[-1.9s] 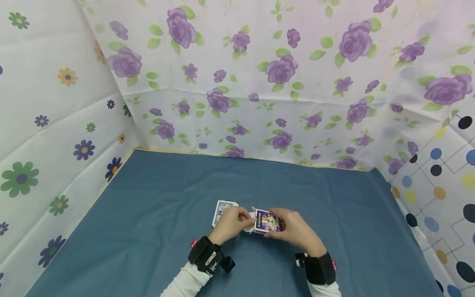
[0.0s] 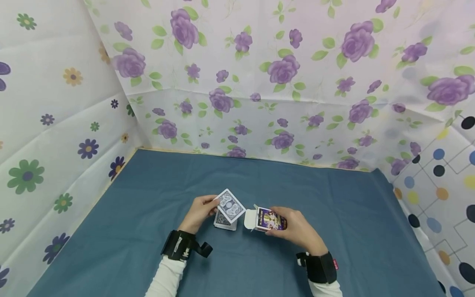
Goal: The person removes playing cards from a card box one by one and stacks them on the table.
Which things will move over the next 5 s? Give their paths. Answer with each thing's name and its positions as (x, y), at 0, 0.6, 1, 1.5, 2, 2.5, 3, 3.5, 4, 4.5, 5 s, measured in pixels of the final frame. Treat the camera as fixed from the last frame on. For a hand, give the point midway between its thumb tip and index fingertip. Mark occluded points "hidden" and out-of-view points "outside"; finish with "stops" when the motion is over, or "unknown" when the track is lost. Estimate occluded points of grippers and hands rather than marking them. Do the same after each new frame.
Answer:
blue-backed playing card: hidden hidden hidden hidden hidden hidden hidden hidden (250, 216) (245, 214) (233, 210)
left hand: (219, 197) (218, 197) (220, 197) (221, 198) (221, 198) (242, 207) (252, 222) (252, 223) (243, 217) (231, 209) (220, 200)

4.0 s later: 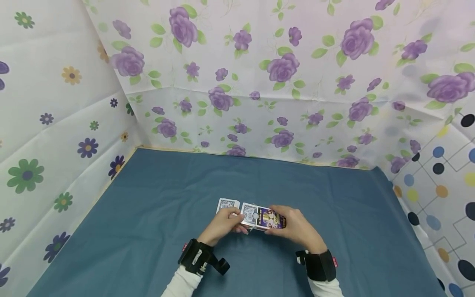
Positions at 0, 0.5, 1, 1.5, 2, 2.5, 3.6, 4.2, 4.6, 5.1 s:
blue-backed playing card: (250, 214) (244, 212) (231, 207) (221, 209) (223, 208) stops
left hand: (242, 215) (231, 208) (220, 199) (216, 194) (219, 194) (219, 194) (249, 221) (249, 224) (247, 223) (242, 215)

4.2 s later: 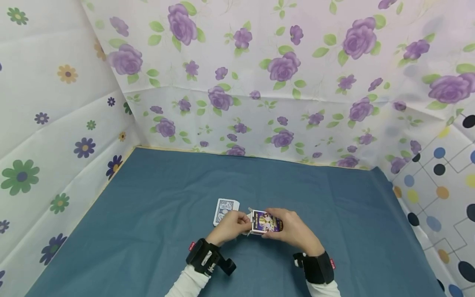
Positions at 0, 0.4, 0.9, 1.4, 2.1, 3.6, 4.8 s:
blue-backed playing card: hidden (250, 218) (248, 217) (248, 215) (244, 210) (222, 211) (226, 212)
left hand: (249, 225) (247, 224) (242, 216) (241, 213) (229, 205) (217, 194) (231, 202)

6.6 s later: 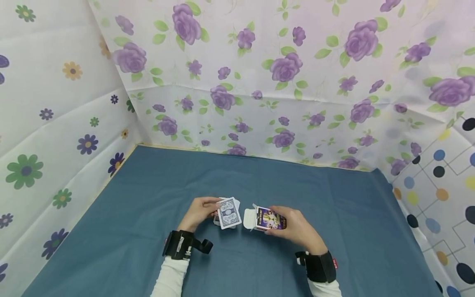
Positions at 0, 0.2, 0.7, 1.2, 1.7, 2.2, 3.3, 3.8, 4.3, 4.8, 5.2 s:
blue-backed playing card: hidden hidden hidden hidden hidden hidden hidden (252, 215) (248, 211) (246, 207) (240, 209)
left hand: (218, 200) (216, 199) (215, 195) (218, 197) (221, 197) (222, 196) (250, 221) (246, 220) (236, 208) (230, 201) (225, 197)

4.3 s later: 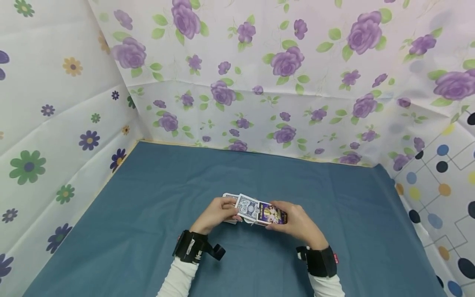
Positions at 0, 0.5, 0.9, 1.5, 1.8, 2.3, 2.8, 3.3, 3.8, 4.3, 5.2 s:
blue-backed playing card: (248, 207) (246, 205) (241, 205) (228, 204) stops
blue-backed playing card: hidden hidden hidden hidden hidden hidden hidden hidden hidden (253, 212) (240, 205)
left hand: (237, 204) (231, 197) (226, 193) (220, 189) (222, 190) (223, 191) (223, 188) (253, 214) (253, 217) (245, 215) (223, 200)

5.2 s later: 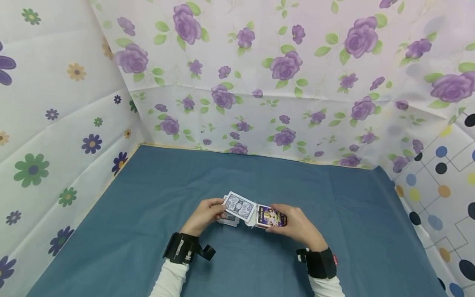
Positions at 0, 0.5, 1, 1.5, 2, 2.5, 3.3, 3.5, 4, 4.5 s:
blue-backed playing card: (240, 206) (229, 208) stops
blue-backed playing card: hidden hidden hidden hidden hidden hidden hidden (255, 216) (249, 214) (243, 209)
left hand: (224, 202) (220, 197) (222, 194) (222, 195) (224, 192) (253, 216) (252, 222) (251, 221) (240, 214) (229, 205)

